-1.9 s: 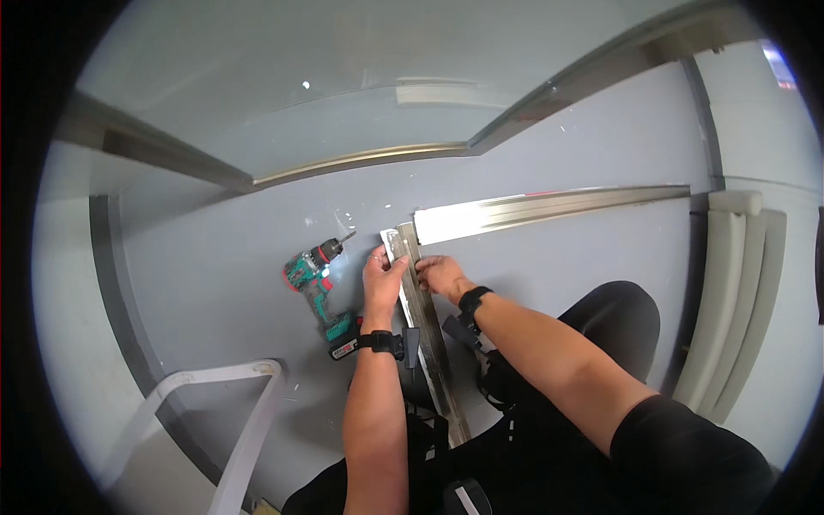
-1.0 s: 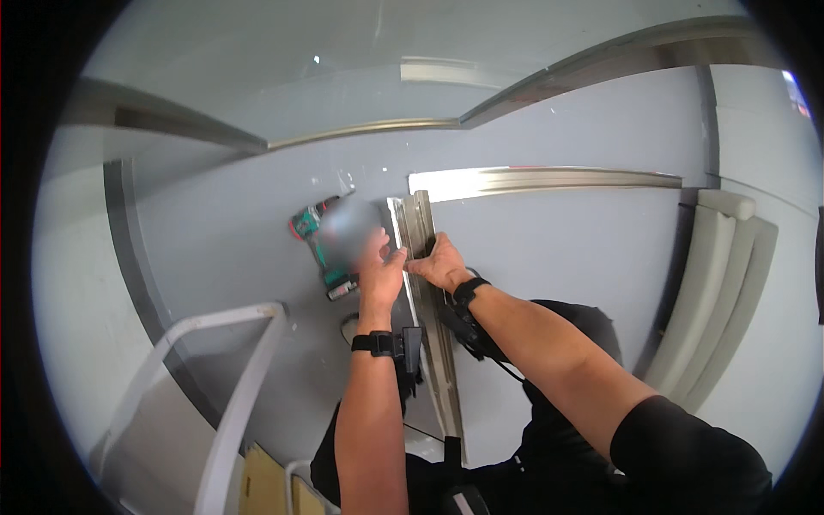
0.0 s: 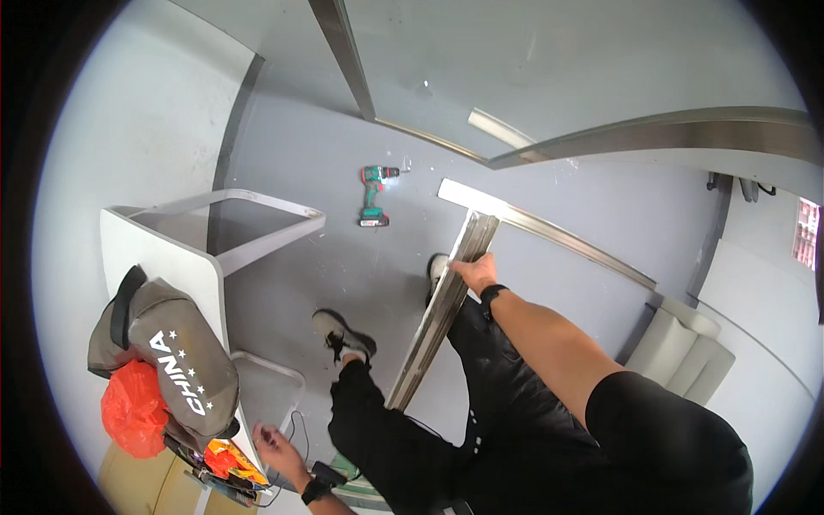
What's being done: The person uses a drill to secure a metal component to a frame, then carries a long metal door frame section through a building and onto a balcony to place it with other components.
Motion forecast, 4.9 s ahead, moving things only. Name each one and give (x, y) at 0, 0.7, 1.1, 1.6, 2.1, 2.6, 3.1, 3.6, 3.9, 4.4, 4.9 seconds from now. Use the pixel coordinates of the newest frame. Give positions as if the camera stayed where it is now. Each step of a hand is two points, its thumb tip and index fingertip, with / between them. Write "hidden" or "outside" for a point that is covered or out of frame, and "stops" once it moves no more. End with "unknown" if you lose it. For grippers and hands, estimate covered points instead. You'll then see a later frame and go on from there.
long metal door frame section: (438, 319) (429, 337) (422, 389) (410, 450) outside outside outside outside outside outside outside
left hand: (273, 434)/(263, 429) outside outside (466, 472)/(467, 464) (421, 496)/(422, 473) outside/(380, 503) outside outside outside outside outside
right hand: (450, 265)/(475, 258) (447, 260)/(479, 257) (487, 267)/(489, 264) (509, 372)/(491, 338) outside/(489, 503) unknown

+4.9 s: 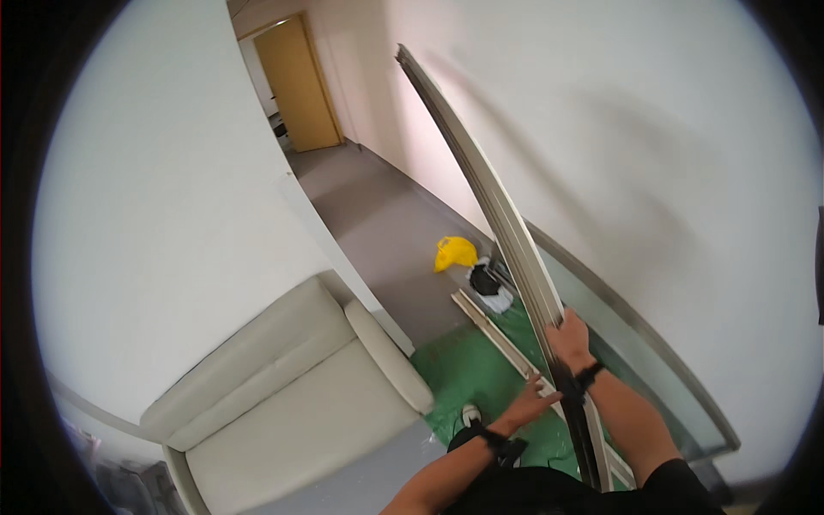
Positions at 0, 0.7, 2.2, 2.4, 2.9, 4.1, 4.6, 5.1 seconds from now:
long metal door frame section: (541, 296) (455, 194) (321, 115) (308, 114) (290, 111) (281, 111) (280, 109) (271, 108)
yellow wooden door with black latch: (299, 85) (299, 85) (299, 85) (299, 85) (283, 60) (293, 72) (292, 80) (292, 80)
left hand: (556, 393)/(541, 377) (407, 169)/(403, 179) (305, 107)/(304, 111) (297, 104)/(297, 107) (291, 81)/(287, 83) (296, 78)/(292, 78) (260, 101)/(255, 102) (237, 120)/(232, 124)
right hand: (551, 323)/(563, 319) (493, 230)/(504, 228) (339, 122)/(345, 123) (322, 119)/(328, 120) (302, 113)/(305, 116) (294, 108)/(297, 110) (288, 106)/(291, 107) (277, 106)/(279, 107)

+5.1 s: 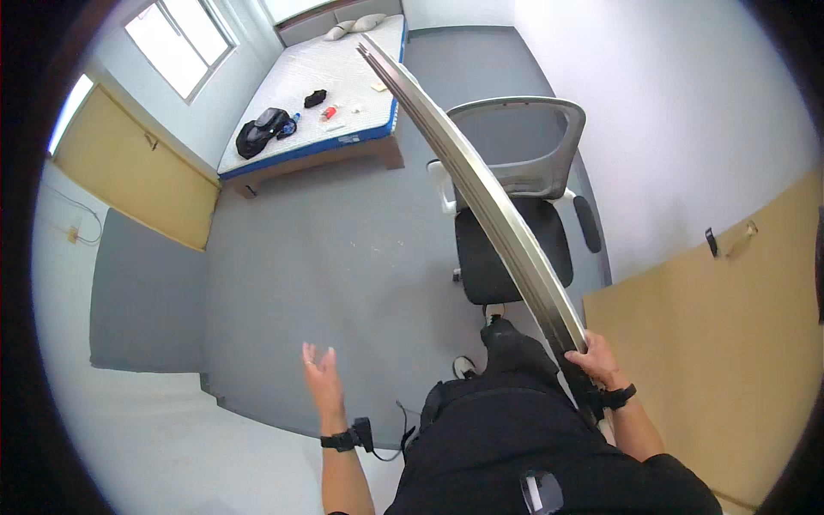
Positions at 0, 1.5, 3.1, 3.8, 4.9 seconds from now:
long metal door frame section: (534, 277) (300, 106) (210, 87) (204, 83) (206, 91)
yellow door with pull handle and slide bolt: (136, 167) (136, 167) (120, 169) (120, 169) (105, 199)
left hand: (329, 352)/(304, 343) (205, 214)/(202, 223) (160, 153)/(165, 155) (160, 158)/(162, 158) (162, 198)/(165, 201)
right hand: (569, 354)/(574, 342) (326, 147)/(331, 144) (191, 125)/(195, 128) (187, 129)/(191, 133) (193, 139)/(201, 138)

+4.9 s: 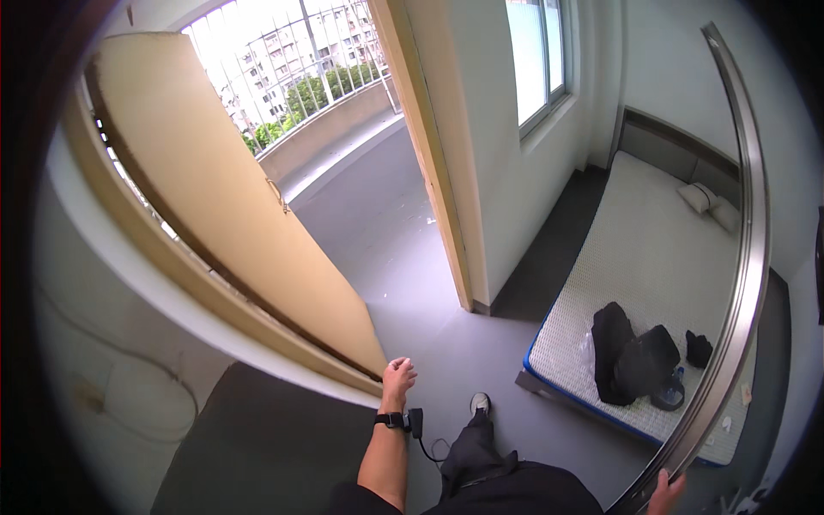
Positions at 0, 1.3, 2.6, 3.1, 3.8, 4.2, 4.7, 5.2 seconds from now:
long metal door frame section: (734, 341) (515, 504) (346, 169) (362, 171) (377, 172) (379, 177) (389, 174) (402, 165)
left hand: (408, 360)/(407, 360) outside/(407, 514) (406, 253)/(380, 242) (410, 245)/(380, 234) (390, 223)/(370, 206) (379, 212)/(364, 197) (387, 193)/(378, 177) (379, 188)/(374, 173)
right hand: (665, 467)/(672, 469) outside (354, 185)/(361, 184) (370, 192)/(375, 190) (376, 175)/(379, 172) (380, 167)/(382, 166) (407, 152)/(408, 152) (404, 161)/(402, 165)

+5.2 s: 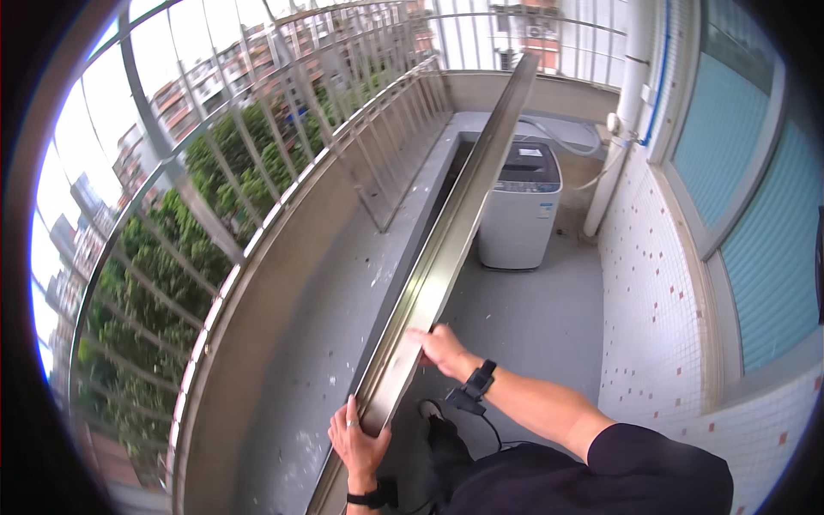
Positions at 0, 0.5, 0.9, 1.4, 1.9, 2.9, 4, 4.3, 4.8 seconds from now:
long metal door frame section: (406, 341) (370, 278) (379, 266) (372, 288) (315, 354) hidden hidden hidden hidden
left hand: (383, 427)/(351, 399) (333, 357)/(315, 333) (332, 330)/(321, 314) (351, 341)/(339, 328) (353, 377)/(328, 379) outside unknown
right hand: (408, 332)/(407, 341) (363, 295)/(363, 298) (367, 295)/(369, 301) (385, 290)/(390, 297) (383, 326)/(389, 327) unknown

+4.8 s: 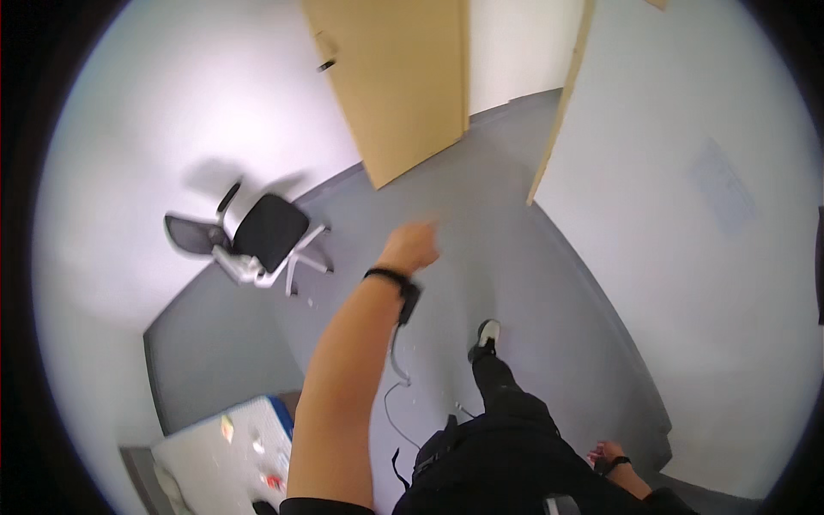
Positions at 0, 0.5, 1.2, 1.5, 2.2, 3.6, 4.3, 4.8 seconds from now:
left hand: (430, 248)/(428, 238) (394, 293)/(391, 303) (449, 91)/(443, 96) (481, 87)/(476, 93) (589, 52)/(586, 53) (640, 65)/(639, 67) (680, 67)/(676, 65) (683, 77)/(678, 76)
right hand: (599, 438)/(594, 443) (544, 205)/(547, 211) (522, 107)/(522, 108) (560, 90)/(562, 94) (626, 112)/(624, 117) (684, 67)/(683, 69) (712, 95)/(711, 96) (712, 96)/(713, 99)

